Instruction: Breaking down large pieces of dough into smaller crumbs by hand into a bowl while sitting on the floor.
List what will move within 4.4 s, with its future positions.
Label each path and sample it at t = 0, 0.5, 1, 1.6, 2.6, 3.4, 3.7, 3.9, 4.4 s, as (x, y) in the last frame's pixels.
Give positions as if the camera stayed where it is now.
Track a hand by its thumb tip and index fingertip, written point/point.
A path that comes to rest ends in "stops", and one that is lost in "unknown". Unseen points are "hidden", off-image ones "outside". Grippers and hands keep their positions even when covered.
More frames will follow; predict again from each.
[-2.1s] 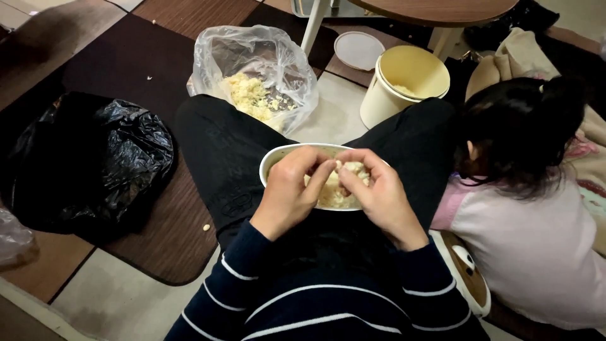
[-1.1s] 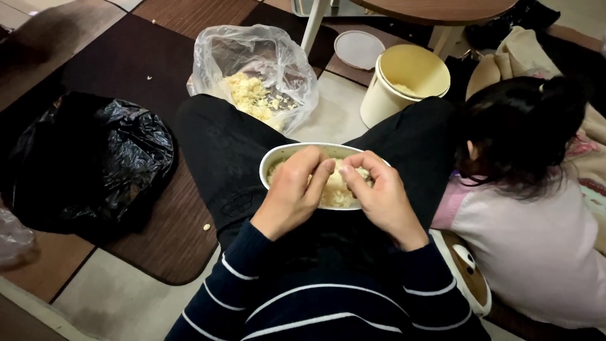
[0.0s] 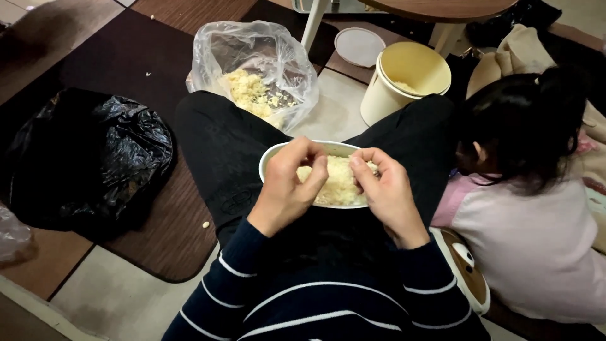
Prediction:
pale lump of dough: (366, 168) (363, 168) (356, 171) (351, 165) (353, 166) (358, 164) (364, 163) (363, 164) (362, 169)
left hand: (325, 159)/(324, 161) (332, 162)/(330, 162) (332, 166)/(329, 152) (342, 171)/(341, 159) (331, 156)/(329, 159) (338, 164)/(338, 157) (326, 156)/(326, 158) (326, 159)/(318, 166) (321, 158)/(320, 157)
right hand: (352, 160)/(348, 163) (349, 162)/(343, 164) (361, 156)/(343, 150) (352, 173)/(350, 140) (342, 166)/(338, 163) (350, 163)/(345, 167) (356, 161)/(352, 165) (353, 162)/(348, 165) (345, 167)/(345, 164)

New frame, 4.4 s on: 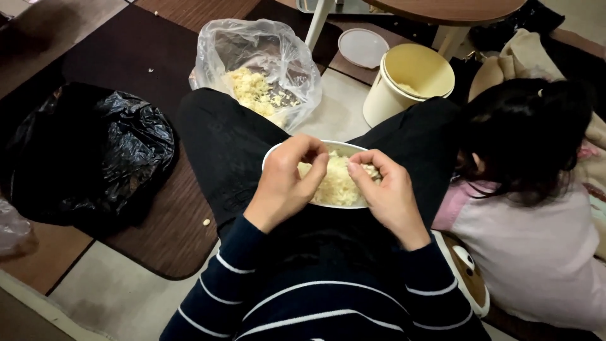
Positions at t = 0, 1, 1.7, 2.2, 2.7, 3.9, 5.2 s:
pale lump of dough: (365, 170) (355, 164) (354, 170) (353, 167) (354, 168) (367, 173) (358, 174)
left hand: (326, 158)/(325, 156) (331, 160)/(331, 161) (334, 159)/(337, 159) (337, 166)/(336, 165) (332, 160)/(335, 163) (330, 158)/(330, 162) (342, 170)/(340, 168)
right hand: (349, 167)/(349, 165) (350, 167)/(346, 150) (338, 171)/(337, 159) (344, 166)/(342, 165) (345, 169)/(341, 163) (353, 169)/(349, 172) (347, 171)/(342, 172)

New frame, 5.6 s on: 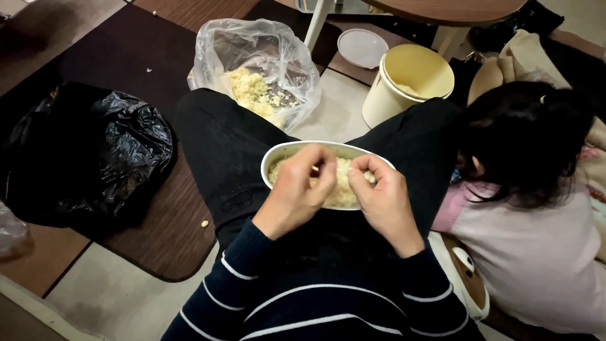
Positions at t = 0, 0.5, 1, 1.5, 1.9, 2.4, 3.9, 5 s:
pale lump of dough: (365, 175) (360, 171) (360, 171) (360, 171) (364, 175) (362, 171) (358, 163) (355, 172)
right hand: (352, 173)/(349, 173) (350, 167)/(347, 167) (348, 168)/(342, 168) (345, 171)/(344, 169) (347, 171)/(347, 172) (370, 166)/(355, 144) (354, 168)/(351, 149) (350, 167)/(348, 160)

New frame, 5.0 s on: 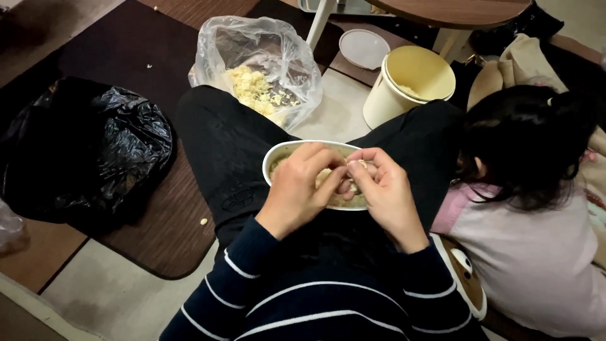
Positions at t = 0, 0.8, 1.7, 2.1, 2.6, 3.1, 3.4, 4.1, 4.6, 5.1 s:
pale lump of dough: (356, 170) (350, 171) (349, 166) (351, 167) (347, 164) (349, 163) (344, 161) (345, 166) (360, 160) (343, 163)
left hand: (345, 171)/(342, 168) (339, 162)/(338, 162) (337, 158)/(336, 160) (342, 165)/(341, 166) (343, 166)/(340, 167) (340, 163)/(334, 162) (342, 165)/(338, 165) (343, 167)/(341, 165) (332, 155)/(329, 160) (344, 165)/(336, 167)
right hand: (351, 165)/(349, 158) (355, 165)/(347, 152) (356, 165)/(351, 150) (356, 165)/(350, 146) (348, 169)/(345, 162) (354, 164)/(350, 163) (346, 168)/(344, 167) (347, 168)/(345, 169) (363, 160)/(357, 159) (345, 166)/(341, 167)

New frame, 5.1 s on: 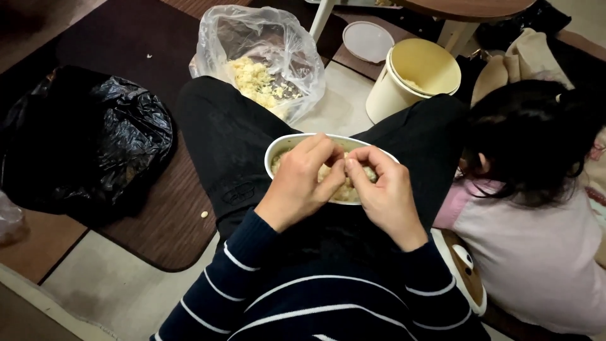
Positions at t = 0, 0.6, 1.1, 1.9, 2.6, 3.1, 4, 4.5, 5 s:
pale lump of dough: (346, 159) (344, 169) (360, 157) (346, 159) (346, 159) (348, 167) hidden hidden hidden
left hand: (347, 161)/(339, 163) (342, 164)/(335, 167) (333, 156)/(329, 160) (344, 164)/(338, 168) (342, 163)/(341, 163) (347, 167)/(343, 169) (346, 176)/(351, 160) (321, 153)/(315, 156) (305, 168)/(306, 167)
right hand: (347, 162)/(344, 163) (347, 164)/(348, 169) (364, 155)/(360, 153) (350, 165)/(348, 166) (349, 168)/(348, 168) (351, 166)/(346, 175) (370, 169)/(361, 137) (364, 164)/(359, 155) (356, 185)/(351, 178)

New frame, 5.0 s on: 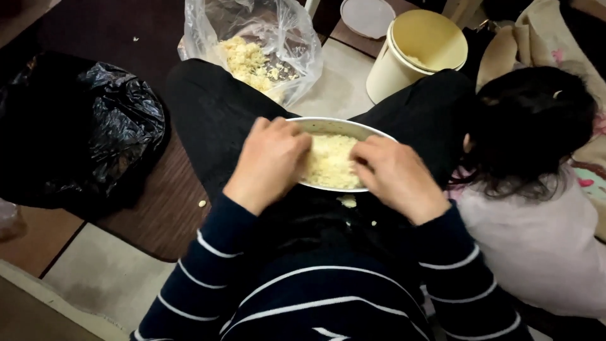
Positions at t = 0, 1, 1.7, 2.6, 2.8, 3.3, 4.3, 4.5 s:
small pale dough fragment: (347, 201) (347, 201) (347, 201) (347, 201) (347, 201) (342, 196) (376, 153) (359, 152)
left hand: (304, 152)/(305, 150) (315, 163)/(320, 157) (318, 162)/(318, 158) (322, 163)/(321, 161) (322, 169)/(321, 165) (331, 178)/(321, 175) (342, 173)/(343, 156) (350, 163)/(348, 156)
right hand: (358, 168)/(353, 161) (378, 184)/(377, 177) (383, 178)/(376, 169) (390, 210)/(386, 203) (404, 171)/(407, 173) (360, 210)/(345, 199) (381, 153)/(377, 144) (363, 159)/(361, 132)

